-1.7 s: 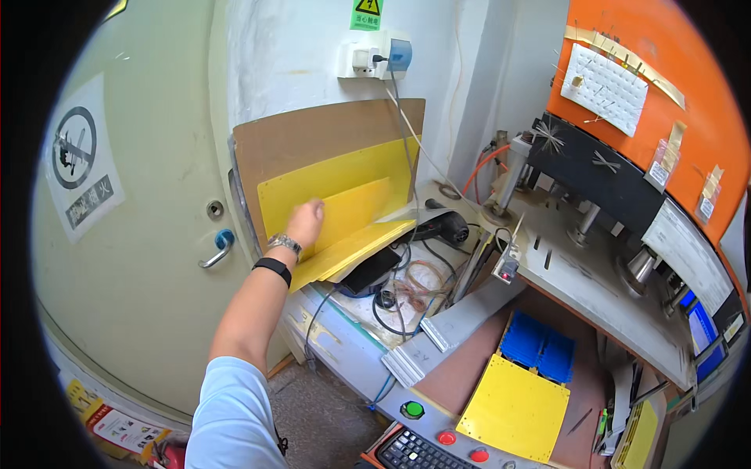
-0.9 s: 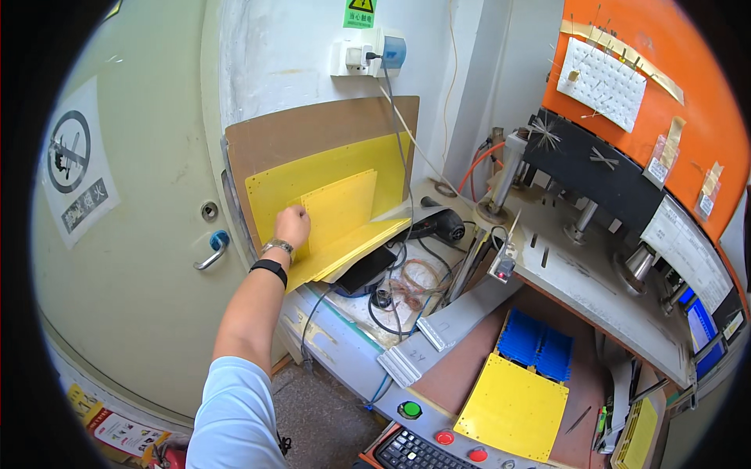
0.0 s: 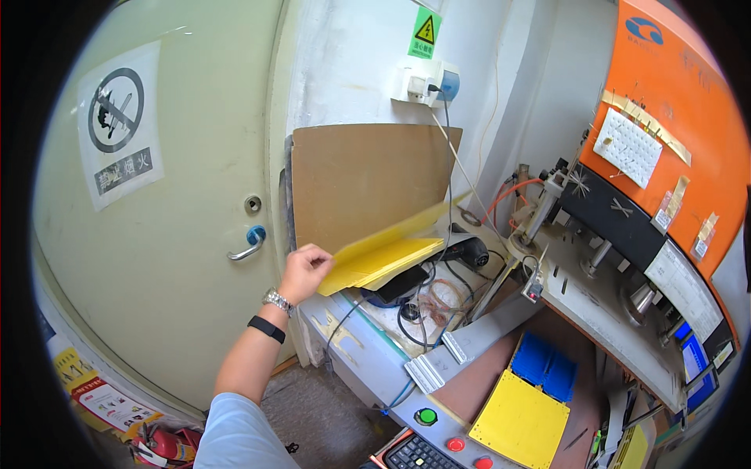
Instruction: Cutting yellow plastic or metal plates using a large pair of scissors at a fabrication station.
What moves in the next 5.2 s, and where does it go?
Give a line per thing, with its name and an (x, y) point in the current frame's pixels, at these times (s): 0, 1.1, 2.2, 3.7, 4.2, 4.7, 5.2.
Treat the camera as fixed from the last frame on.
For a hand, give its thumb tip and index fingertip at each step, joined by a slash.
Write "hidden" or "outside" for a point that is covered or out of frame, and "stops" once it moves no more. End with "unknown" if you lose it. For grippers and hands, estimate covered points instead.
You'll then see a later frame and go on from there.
large thin yellow sheet: (393, 232) (427, 258) stops
yellow fixture with blue connectors: (524, 412) (524, 412) (541, 413) (522, 412) (523, 415) (520, 409) (515, 412)
left hand: (330, 260)/(328, 260) (461, 438)/(471, 415) (496, 411)/(503, 411) (458, 425)/(466, 405) (499, 406)/(514, 379) stops
right hand: outside outside (586, 459)/(575, 463) outside (533, 449)/(567, 425) (518, 445)/(548, 424) (528, 439)/(553, 421)

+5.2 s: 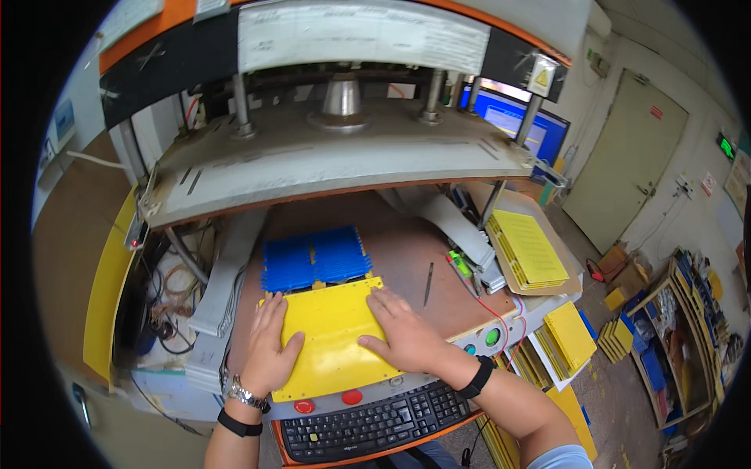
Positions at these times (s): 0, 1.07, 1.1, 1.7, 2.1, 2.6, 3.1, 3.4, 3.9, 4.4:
layered yellow-green perforated plate stack: (528, 247) (528, 247) (528, 247) (528, 247) (528, 247) (526, 248) (532, 249) (528, 244) (542, 243) (542, 267)

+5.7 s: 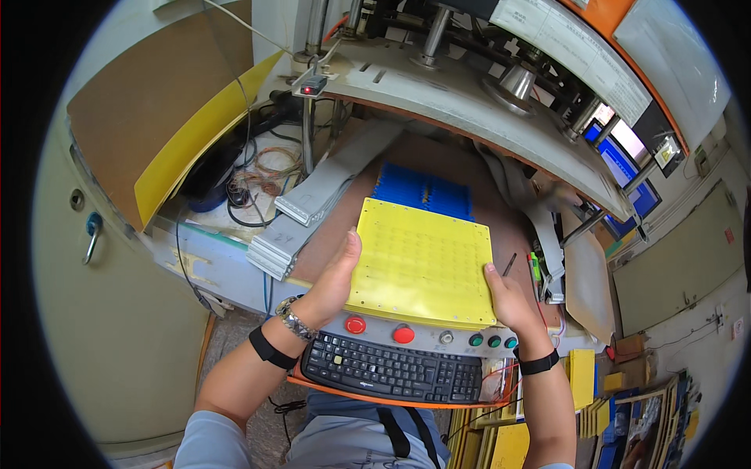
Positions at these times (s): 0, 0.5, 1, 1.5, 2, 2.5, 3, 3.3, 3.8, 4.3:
layered yellow-green perforated plate stack: (422, 263) (424, 263) (422, 266) (421, 267) (415, 276) (416, 276) (414, 268) stops
left hand: (354, 232)/(382, 229) (367, 237)/(371, 230) (368, 238)/(374, 231) (359, 233)/(370, 234) (398, 199)/(393, 188) (397, 221)/(396, 195) (402, 236)/(396, 197) (397, 240)/(400, 198) (398, 243)/(403, 200) (392, 227)/(399, 200)
right hand: (491, 264)/(480, 292) (484, 269)/(491, 294) (485, 269)/(491, 299) (485, 264)/(490, 301) (487, 223)/(478, 243) (486, 222)/(483, 244) (454, 261)/(463, 237) (431, 285)/(428, 249) (428, 286)/(424, 252) (426, 289)/(426, 247)

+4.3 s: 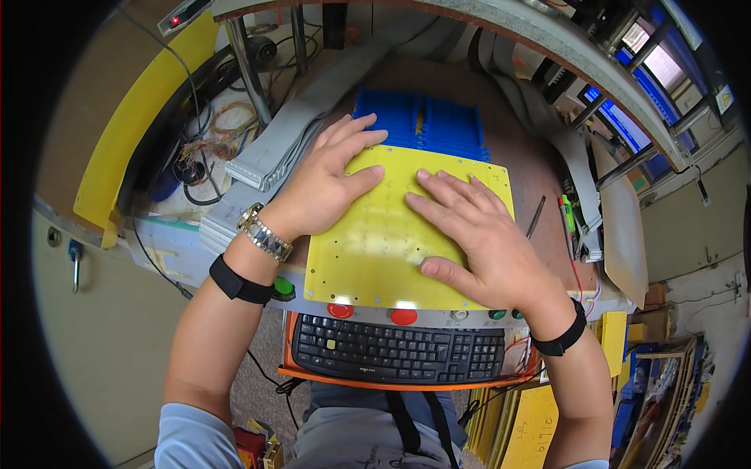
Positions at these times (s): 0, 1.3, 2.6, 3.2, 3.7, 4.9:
layered yellow-green perforated plate stack: (410, 226) (411, 225) (424, 208) (425, 218) stops
left hand: (374, 175)/(381, 136) (366, 179)/(383, 142) (306, 260)/(317, 224) (306, 268)/(321, 251) (337, 222)/(342, 163) (344, 233)/(362, 173)
right hand: (423, 265)/(420, 202) (421, 267)/(419, 201) (525, 267)/(522, 229) (508, 274)/(509, 241) (502, 245)/(518, 198) (475, 253)/(502, 200)

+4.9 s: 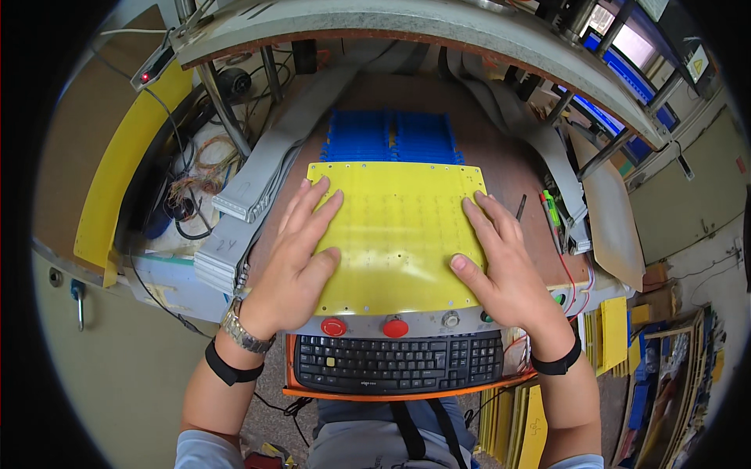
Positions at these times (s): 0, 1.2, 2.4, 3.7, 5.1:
layered yellow-green perforated plate stack: (398, 237) (397, 234) (400, 230) (401, 235) (525, 293)
left hand: (326, 257)/(337, 198) (311, 240)/(304, 192) (317, 235)/(318, 197) (309, 216)/(327, 213) (426, 387)/(424, 302)
right hand: (454, 263)/(477, 206) (455, 263)/(479, 205) (464, 253)/(480, 205) (495, 200)/(450, 198) (619, 310)/(584, 294)

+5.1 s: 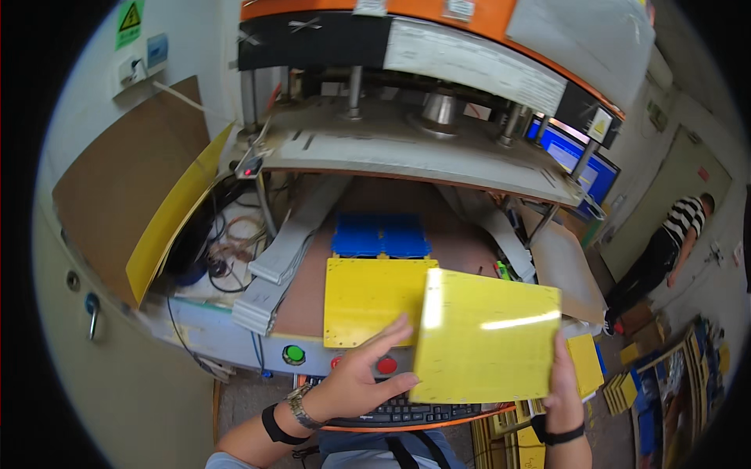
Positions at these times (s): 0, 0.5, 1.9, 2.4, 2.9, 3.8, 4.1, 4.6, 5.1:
yellow fixture with blue connectors: (377, 286) (377, 286) (411, 282) (402, 299) (389, 306) (430, 343) (523, 418) outside outside
layered yellow-green perforated plate stack: (486, 337) (594, 294) (562, 271) stops
left hand: (409, 379)/(403, 325) (291, 351)/(298, 348) (317, 341)/(319, 343) (306, 326)/(307, 336) (309, 334)/(313, 337) (315, 381)/(316, 380) (369, 416)/(374, 395) (487, 464)/(493, 456) (468, 436)/(461, 434)
right hand: (560, 329)/(532, 327) (621, 312)/(607, 304) (453, 301)/(440, 318) (425, 293)/(423, 318) (423, 299)/(421, 318) (446, 314)/(436, 336) (529, 403)/(504, 408) outside outside

